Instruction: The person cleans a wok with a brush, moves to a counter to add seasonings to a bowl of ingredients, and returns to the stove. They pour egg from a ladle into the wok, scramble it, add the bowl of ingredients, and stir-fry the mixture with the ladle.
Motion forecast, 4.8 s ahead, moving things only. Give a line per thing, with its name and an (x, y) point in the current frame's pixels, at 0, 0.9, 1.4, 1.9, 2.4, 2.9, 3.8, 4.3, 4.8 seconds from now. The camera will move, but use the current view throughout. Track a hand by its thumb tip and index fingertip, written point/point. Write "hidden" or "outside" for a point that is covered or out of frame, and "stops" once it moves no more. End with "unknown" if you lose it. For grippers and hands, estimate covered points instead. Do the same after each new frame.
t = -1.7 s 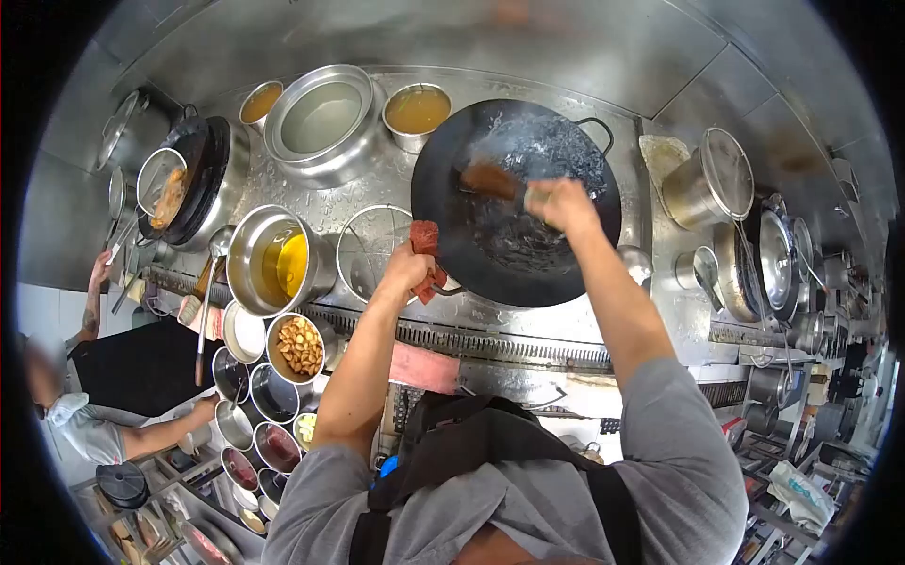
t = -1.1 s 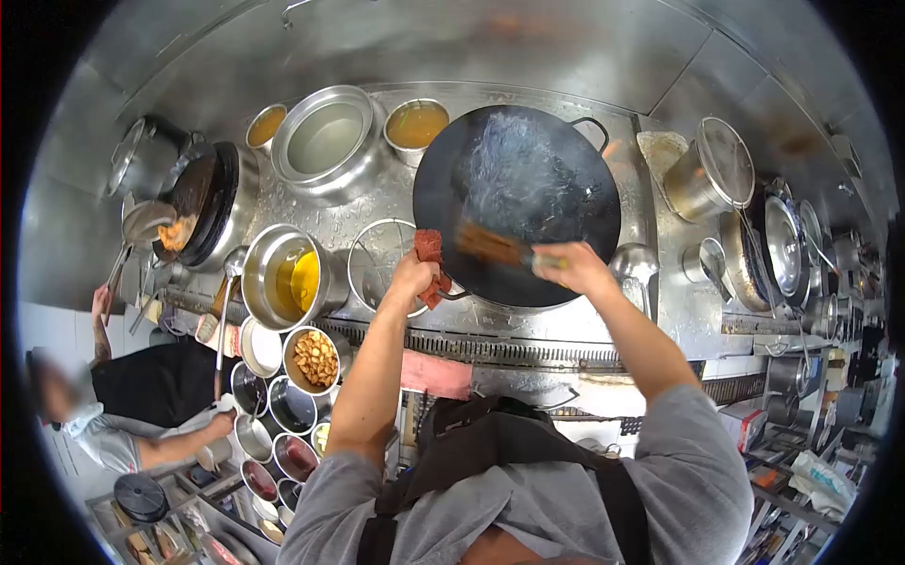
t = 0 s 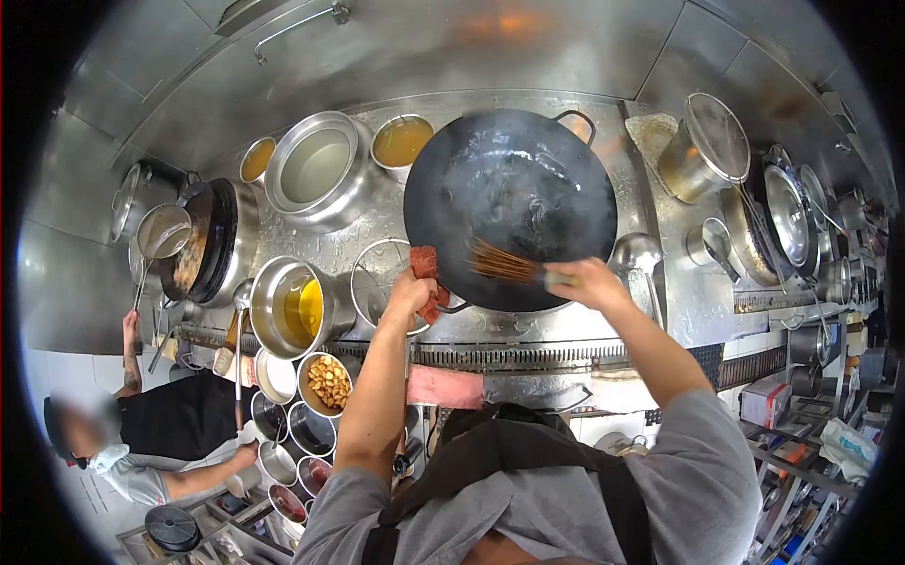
black wok: (511, 210) (511, 230) (531, 217) (522, 232) (493, 238) (524, 212) stops
bamboo wok brush: (520, 268) (640, 223) (559, 335) (578, 309) (667, 339) (637, 154) (497, 254) (545, 203) (680, 156)
red cloth: (426, 275) (411, 312) (444, 296) (437, 337) (423, 330) (489, 309) (490, 320) (446, 378) (440, 384)
left hand: (433, 289)/(434, 277) (424, 328)/(427, 316) (454, 332)/(443, 321) (450, 362)/(448, 348) (436, 342)/(433, 328) (501, 317)/(505, 308) (494, 312)/(500, 318) (458, 385)/(438, 378) (447, 426)/(431, 420)
right hand: (554, 289)/(549, 268) (659, 261)/(662, 237) (588, 369)/(584, 332) (604, 340)/(597, 313) (685, 358)/(683, 339) (644, 178)/(649, 169) (532, 271)/(525, 250) (552, 221)/(557, 203) (689, 201)/(698, 175)

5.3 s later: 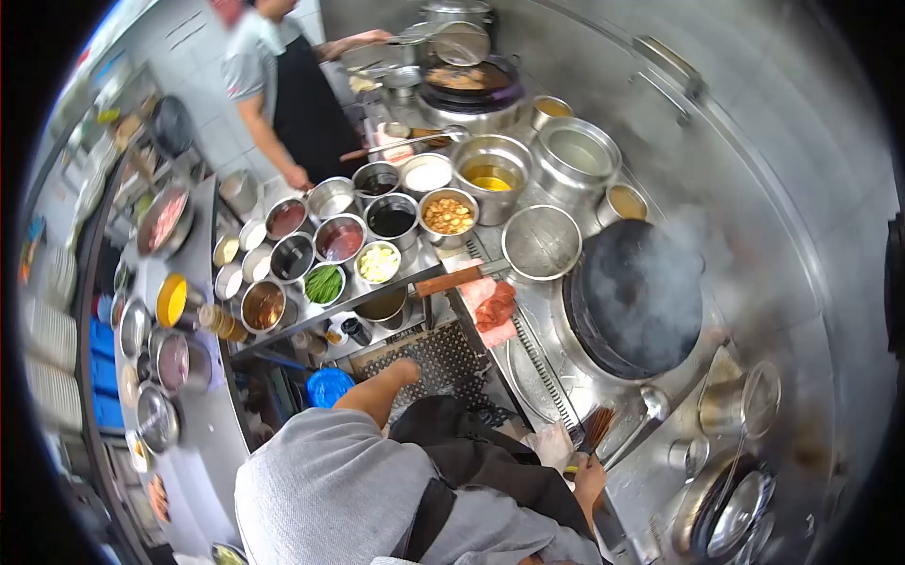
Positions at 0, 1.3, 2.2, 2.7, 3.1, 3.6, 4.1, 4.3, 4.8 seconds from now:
steel bowl of chopped green vegetables: (228, 555) (228, 555) (234, 563) (222, 538) (220, 531) (181, 479) (173, 350) (174, 333) (174, 326)
left hand: (412, 381)/(410, 378) (264, 516)/(245, 510) outside (243, 555)/(246, 553) (234, 548)/(237, 548) (200, 507)/(196, 508) (174, 380)/(171, 380) (174, 363)/(170, 362) (172, 356)/(170, 354)
right hand: (582, 459)/(592, 456) (288, 482)/(281, 479) (178, 549)/(167, 546) (384, 398)/(382, 393) (363, 389)/(365, 385) (232, 298)/(233, 292) (220, 261)/(222, 261) (226, 259)/(229, 260) (230, 261)/(233, 264)

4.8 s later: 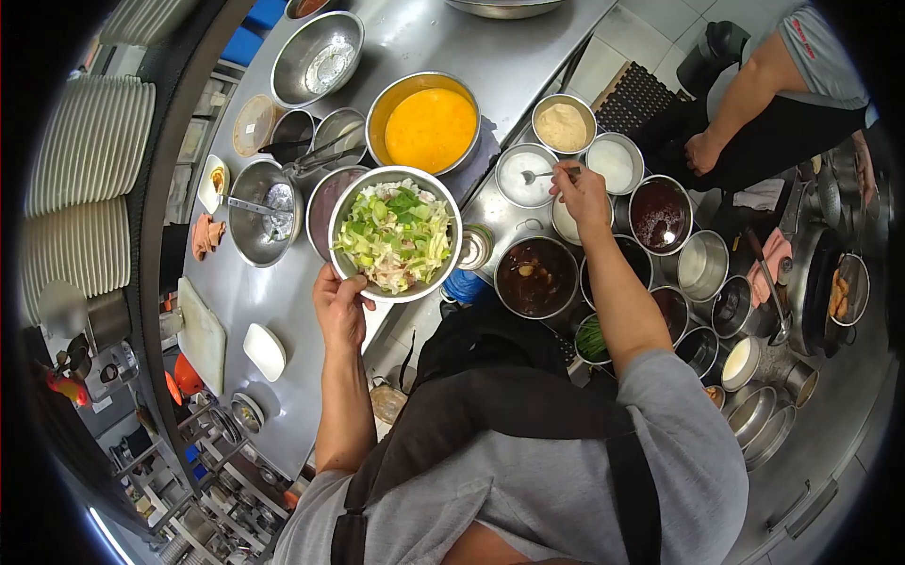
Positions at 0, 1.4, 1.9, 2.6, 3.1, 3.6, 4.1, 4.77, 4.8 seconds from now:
steel bowl of chopped green vegetables: (396, 234) (443, 200) (453, 191) (504, 181) (493, 195) (492, 195) (489, 196) (400, 219) (399, 219)
small metal spoon: (539, 175) (562, 118) (563, 124) (653, 145) (620, 163) (627, 166) (637, 198) (538, 171) (537, 171)
left hand: (360, 278)/(357, 266) (398, 244)/(393, 238) (406, 233)/(403, 226) (455, 210)/(449, 204) (442, 228)/(436, 220) (440, 227)/(435, 219) (442, 228)/(434, 221) (363, 264)/(356, 259) (363, 264)/(356, 260)
right hand: (558, 172)/(555, 170) (573, 118)/(573, 117) (586, 122)/(581, 123) (674, 158)/(669, 154) (637, 164)/(632, 163) (656, 172)/(651, 171) (624, 187)/(614, 175) (551, 165)/(548, 166) (552, 165)/(549, 166)

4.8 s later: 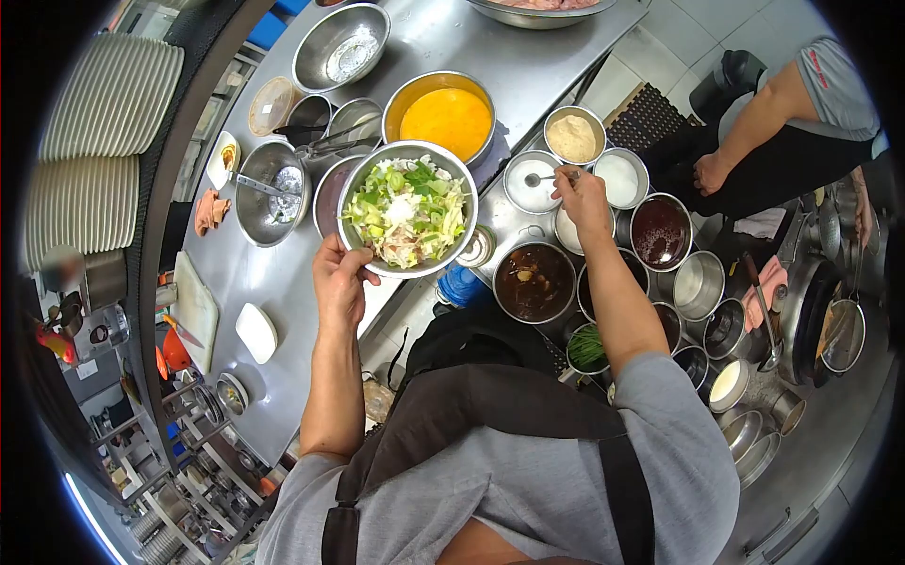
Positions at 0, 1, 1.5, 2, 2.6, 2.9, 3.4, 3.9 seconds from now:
steel bowl of chopped green vegetables: (407, 209) (419, 209) (436, 211) (338, 275) (292, 325) (268, 306) (251, 305) (251, 305)
small metal spoon: (544, 178) (576, 162) (478, 175) (548, 191) hidden hidden hidden hidden
left hand: (367, 251)/(360, 246) (377, 248)/(371, 241) (389, 250)/(386, 241) (316, 324)/(311, 320) (298, 354)/(296, 355) (276, 334)/(274, 333) (351, 374)/(354, 372) (491, 440)/(494, 437)
right hand: (559, 174)/(556, 175) (612, 164)/(606, 162) (545, 180)/(536, 171) (573, 186)/(570, 185) (517, 161)/(519, 147) (572, 267)/(578, 249) (495, 446)/(502, 441) (445, 500)/(447, 497)

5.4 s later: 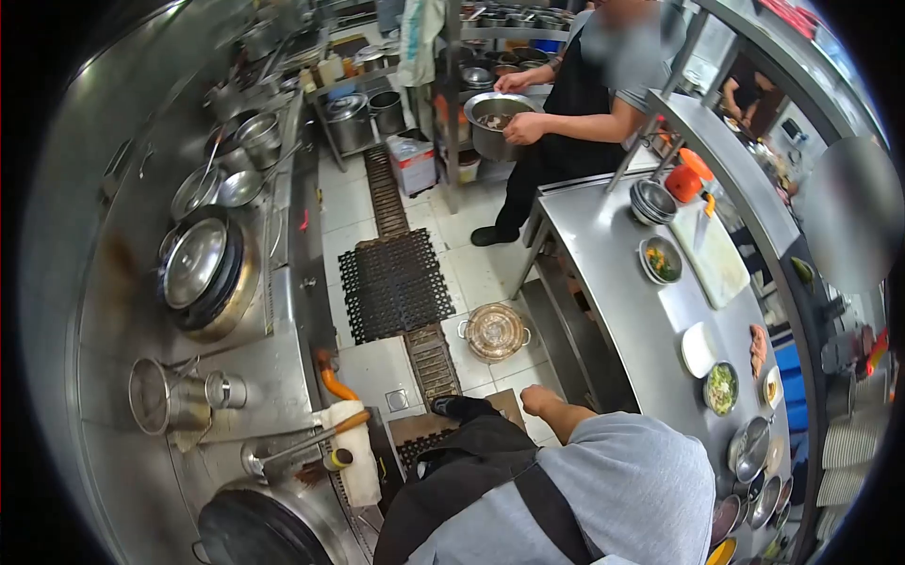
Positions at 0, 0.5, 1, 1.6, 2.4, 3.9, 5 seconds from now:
black wok: (254, 534) (258, 556) outside outside outside outside outside
left hand: (307, 563)/outside (308, 564)/outside (202, 465)/(173, 467) (334, 532)/(321, 521) outside stops
right hand: (526, 401)/(524, 400) (449, 385)/(448, 381) (470, 369)/(471, 365) (484, 379)/(489, 378) (430, 418)/(429, 415) (430, 414)/(429, 409) (423, 413)/(421, 408)

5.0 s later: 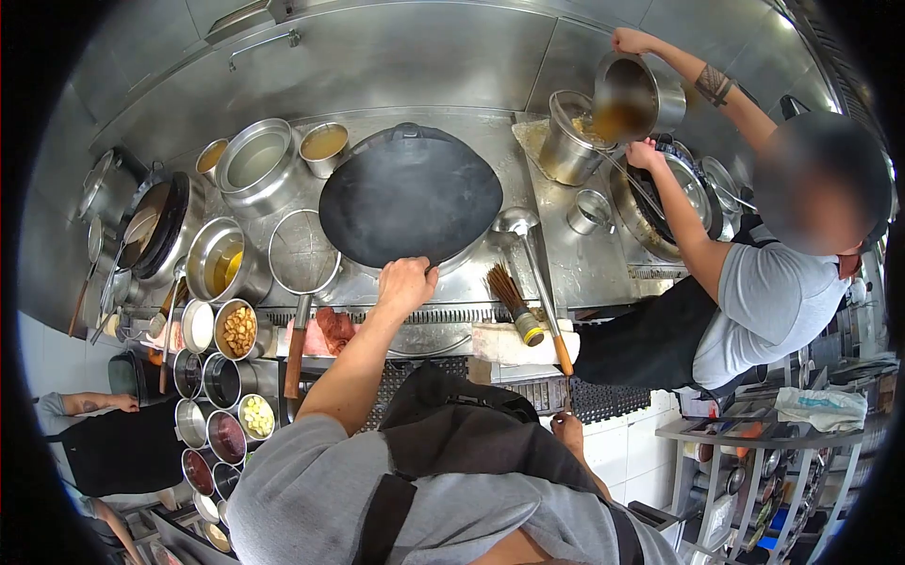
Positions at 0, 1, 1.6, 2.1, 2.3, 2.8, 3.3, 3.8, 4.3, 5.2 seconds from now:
steel ladle with wooden handle: (540, 285) (540, 285) (540, 285) (540, 285) (540, 285) (540, 285) (540, 285) (540, 285) (541, 275) (680, 270)
left hand: (436, 270)/(424, 271) (476, 376)/(479, 367) (461, 392)/(454, 386) (474, 384)/(474, 366) (474, 385)/(477, 369) (487, 382)/(488, 369) (489, 374)/(494, 361) (445, 396)/(444, 389) (483, 339)/(488, 335) (648, 171)/(642, 176)
right hand: (554, 420)/(555, 417) (560, 438)/(561, 437) (569, 434)/(570, 433) (572, 445)/(572, 445) (573, 454)/(574, 453) (566, 471)/(568, 471) (571, 473)/(569, 471) (571, 401)/(577, 396) (566, 350)/(574, 341) (650, 355)/(655, 354)

